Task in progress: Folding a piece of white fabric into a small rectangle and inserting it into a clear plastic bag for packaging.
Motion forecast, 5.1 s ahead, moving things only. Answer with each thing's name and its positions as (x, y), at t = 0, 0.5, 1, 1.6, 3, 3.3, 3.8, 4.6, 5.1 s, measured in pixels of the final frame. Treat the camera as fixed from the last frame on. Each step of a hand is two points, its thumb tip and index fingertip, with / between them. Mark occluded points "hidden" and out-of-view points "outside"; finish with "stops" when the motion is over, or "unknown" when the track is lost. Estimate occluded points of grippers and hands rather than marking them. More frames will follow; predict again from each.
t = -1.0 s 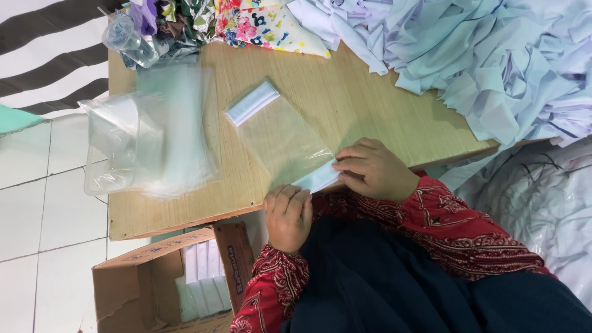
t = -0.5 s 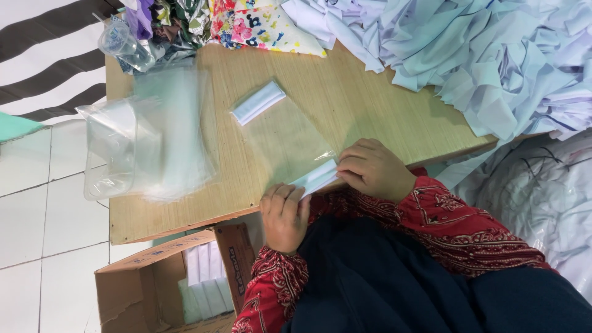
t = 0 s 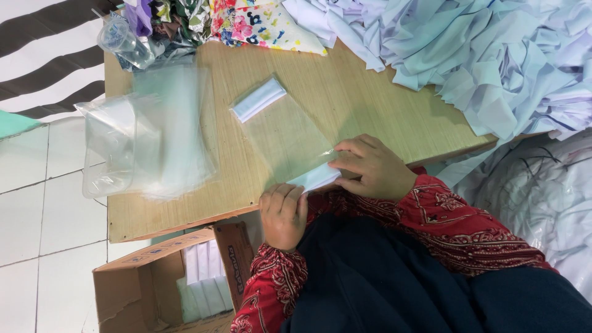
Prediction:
folded white fabric: (314, 179) (310, 174) (303, 171) (292, 164) (282, 166) (280, 160) (277, 149) (268, 129) (264, 124)
left hand: (303, 190)/(302, 187) (301, 189)/(303, 187) (300, 190)/(301, 188) (288, 191)/(291, 191) (323, 203)/(322, 192) (322, 202)/(321, 189) (318, 203)/(322, 188) (310, 208)/(317, 184) (321, 206)/(324, 187)
right hand: (332, 180)/(331, 166) (330, 175)/(324, 168) (318, 169)/(321, 168) (311, 163)/(318, 168) (298, 188)/(289, 188) (294, 183)/(291, 183) (296, 171)/(288, 167) (288, 151)/(284, 148) (285, 143)/(276, 140)

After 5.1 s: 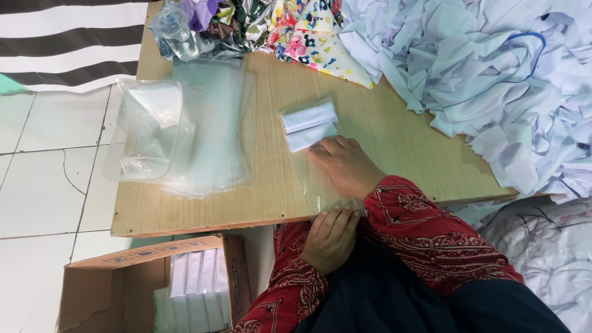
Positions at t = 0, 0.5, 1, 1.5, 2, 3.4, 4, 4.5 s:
clear plastic bag: (322, 157) (325, 159) (323, 161) (328, 162) (324, 160) (319, 164) (309, 159) (269, 165)
folded white fabric: (312, 137) (313, 134) (317, 131) (320, 130) (316, 129) (311, 133) (299, 131) (264, 137)
folded white fabric: (309, 117) (309, 117) (309, 117) (315, 117) (311, 116) (306, 118) (295, 116) (264, 120)
left hand: (350, 228)/(356, 209) (361, 237)/(361, 217) (268, 99)/(274, 90) (282, 105)/(288, 91) (274, 102)/(275, 86) (292, 127)/(295, 125) (332, 204)/(320, 180) (287, 206)/(274, 191)
right hand: (324, 160)/(313, 156) (340, 136)/(326, 126) (367, 88)/(359, 78) (350, 95)/(340, 81) (357, 89)/(344, 77) (326, 126)/(322, 119) (318, 126)/(318, 115) (291, 147)/(284, 132)

